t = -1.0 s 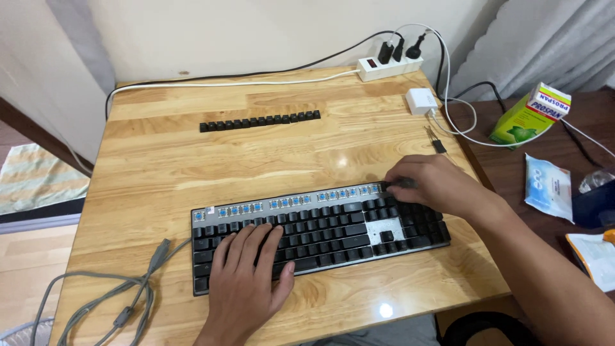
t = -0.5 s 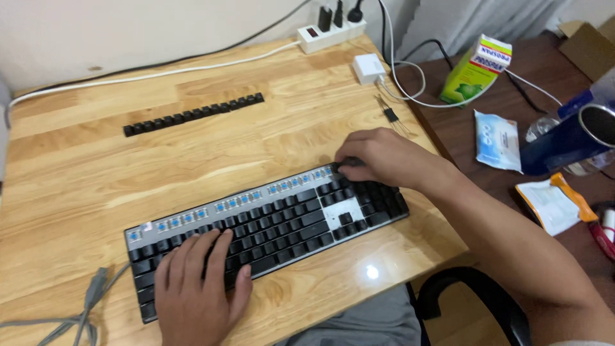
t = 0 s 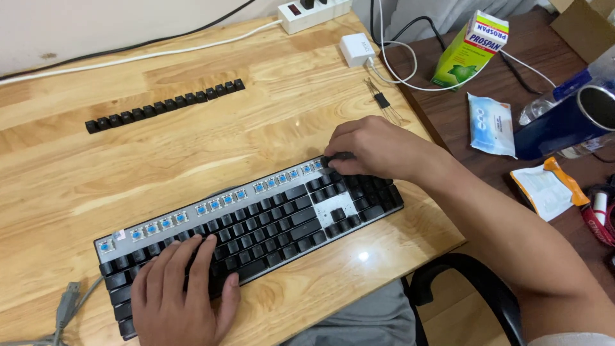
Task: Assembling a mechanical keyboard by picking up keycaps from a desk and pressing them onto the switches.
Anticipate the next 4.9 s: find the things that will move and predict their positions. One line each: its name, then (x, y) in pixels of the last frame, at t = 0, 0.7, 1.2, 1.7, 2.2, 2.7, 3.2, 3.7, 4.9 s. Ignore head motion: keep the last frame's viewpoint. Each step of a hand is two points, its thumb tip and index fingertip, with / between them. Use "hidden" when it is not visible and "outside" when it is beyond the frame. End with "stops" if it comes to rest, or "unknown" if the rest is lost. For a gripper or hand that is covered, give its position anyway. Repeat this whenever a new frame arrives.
black keycap: (92, 126) (92, 126) (92, 126) (92, 126) (92, 126) (92, 126) (92, 126) hidden (105, 249)
left hand: (232, 271)/(214, 241) (236, 275)/(214, 240) (238, 273)/(216, 239) (239, 273)/(217, 239) (222, 266)/(201, 236) (141, 233)/(118, 201) (74, 164)/(62, 144) (88, 128)/(89, 117) (99, 263)/(100, 249)
right hand: (331, 166)/(328, 159) (347, 166)/(342, 128) (335, 199)/(331, 159) (335, 201)/(332, 163) (336, 201)/(331, 159) (332, 204)/(327, 162) (330, 205)/(326, 151) (337, 200)/(332, 147) (343, 195)/(341, 142)

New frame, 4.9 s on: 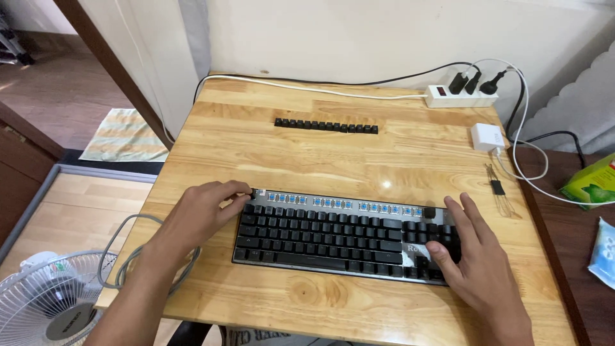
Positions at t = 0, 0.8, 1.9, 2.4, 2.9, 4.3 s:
left hand: (245, 201)/(248, 193) (243, 205)/(249, 194) (224, 209)/(246, 193) (220, 215)/(245, 190) (222, 215)/(245, 194) (275, 125)/(276, 123)

